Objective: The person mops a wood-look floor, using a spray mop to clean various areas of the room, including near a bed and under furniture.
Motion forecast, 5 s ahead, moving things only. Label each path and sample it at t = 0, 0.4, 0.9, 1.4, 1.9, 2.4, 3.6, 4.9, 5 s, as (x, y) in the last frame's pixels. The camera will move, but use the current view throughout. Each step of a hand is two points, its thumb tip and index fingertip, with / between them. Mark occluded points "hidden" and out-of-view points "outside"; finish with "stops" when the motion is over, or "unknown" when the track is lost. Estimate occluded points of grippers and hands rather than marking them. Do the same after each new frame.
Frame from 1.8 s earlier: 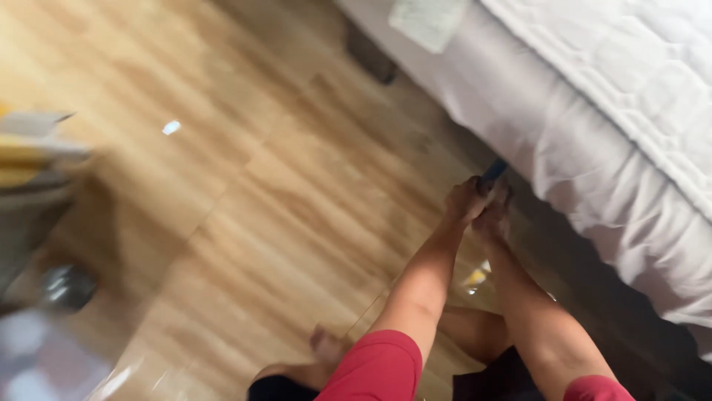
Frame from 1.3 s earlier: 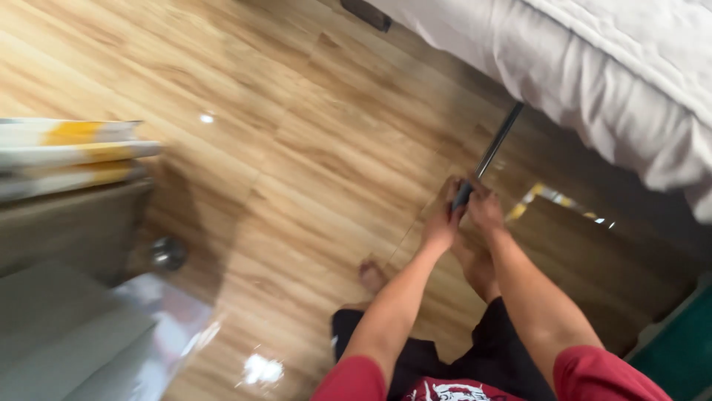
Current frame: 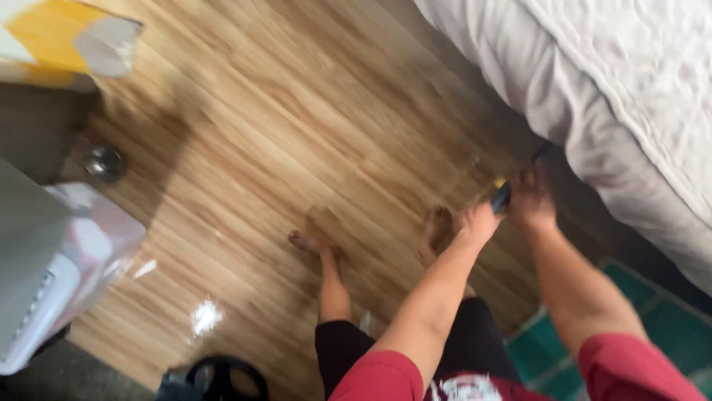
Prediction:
blue-gray and orange mop with metal handle: (527, 170) (502, 216) (457, 301) (582, 354) outside (555, 377) (286, 188) outside outside
left hand: (504, 213)/(492, 200) (446, 303)/(432, 296) outside (466, 375)/(472, 393) outside outside (114, 307)/(135, 330) outside outside
right hand: (506, 201)/(508, 175) (456, 260)/(454, 250) (375, 363)/(383, 359) (508, 348)/(512, 342) outside (466, 364)/(473, 362) (279, 233)/(276, 221) outside outside

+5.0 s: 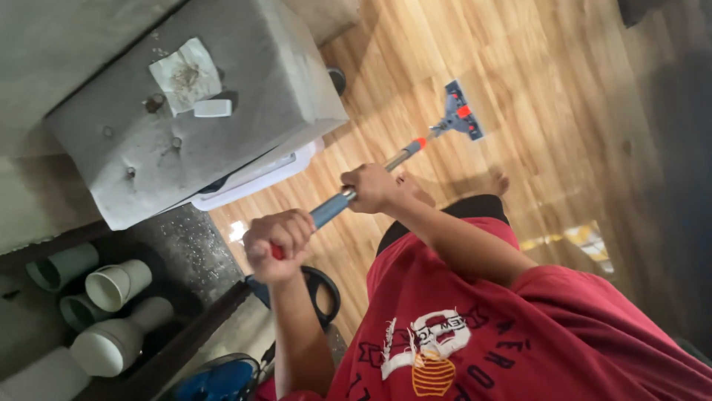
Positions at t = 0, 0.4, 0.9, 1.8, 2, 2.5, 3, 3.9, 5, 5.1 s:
blue-gray and orange mop with metal handle: (393, 164) (441, 131) (339, 178) (450, 2) outside (361, 41) (392, 5) outside outside outside
left hand: (274, 237)/(294, 254) (385, 226)/(383, 232) (281, 274)/(287, 289) (427, 90)/(422, 110) (393, 67)/(397, 82) (320, 140)/(341, 162) (337, 96)/(333, 117) outside outside outside
right hand: (353, 196)/(361, 189) (425, 168)/(427, 162) (340, 220)/(342, 215) (435, 76)/(437, 72) (417, 61)/(419, 55) (368, 130)/(365, 121) (386, 102)/(380, 94) outside outside outside

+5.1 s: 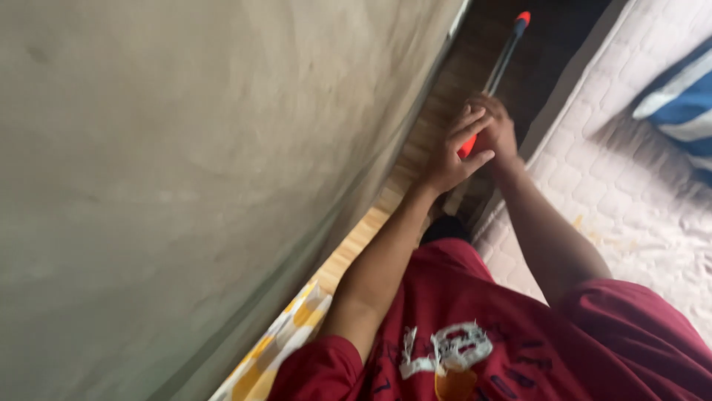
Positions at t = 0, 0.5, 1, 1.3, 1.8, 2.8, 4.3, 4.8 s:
blue-gray and orange mop with metal handle: (506, 53) (461, 193) (480, 133) (502, 92) (506, 64) (380, 293) outside (289, 392)
left hand: (491, 156)/(491, 125) (461, 301)/(450, 307) (452, 244)/(444, 244) (496, 187)/(483, 196) (498, 138)/(482, 151) (356, 373)/(364, 387) outside outside
right hand: (466, 123)/(470, 108) (473, 230)/(465, 218) (475, 141)/(485, 139) (489, 114)/(497, 113) (482, 120)/(482, 87) (387, 312)/(383, 306) outside (323, 379)/(315, 372)

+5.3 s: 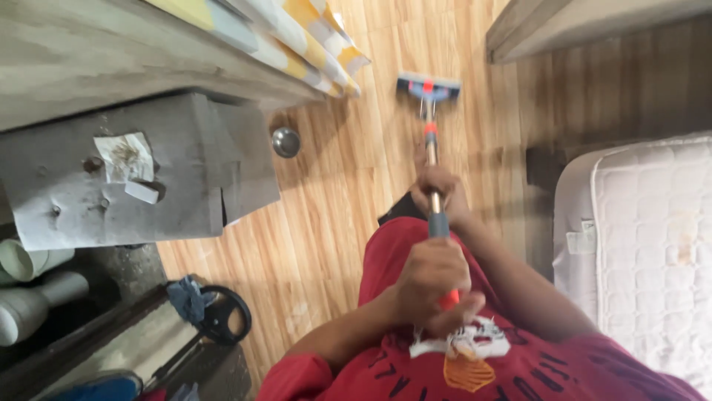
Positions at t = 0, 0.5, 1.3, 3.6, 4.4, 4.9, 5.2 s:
blue-gray and orange mop with metal handle: (432, 156) (374, 151) (285, 163) (141, 318) (208, 340) (103, 324) outside
left hand: (474, 293)/(450, 292) (389, 259)/(370, 260) (237, 252)/(221, 248) outside (111, 372)/(126, 383) outside/(4, 375) outside
right hand: (418, 191)/(428, 191) (377, 161)/(385, 164) (303, 176)/(309, 177) (184, 301)/(184, 296) (244, 315)/(248, 319) (150, 304)/(153, 305) (47, 313)/(55, 314)

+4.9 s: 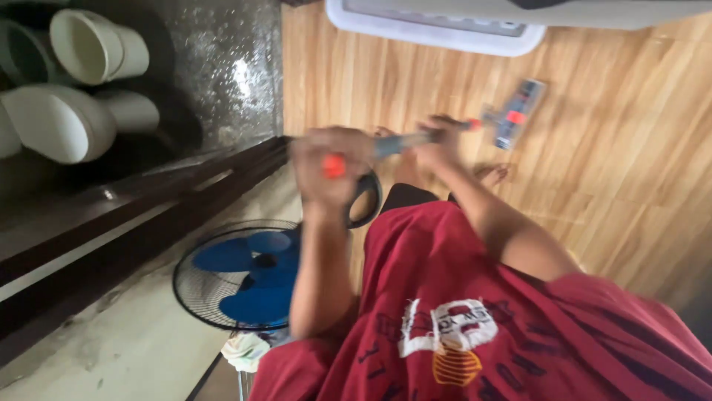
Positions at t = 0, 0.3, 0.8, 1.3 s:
blue-gray and orange mop with metal handle: (434, 135) (268, 108) (241, 136) (239, 73)
left hand: (336, 149)/(349, 168) (221, 150)/(225, 170) (306, 231)/(306, 230) (218, 99)/(232, 88)
right hand: (417, 134)/(425, 137) (271, 105)/(284, 109) (275, 109)/(279, 127) (259, 87)/(259, 79)

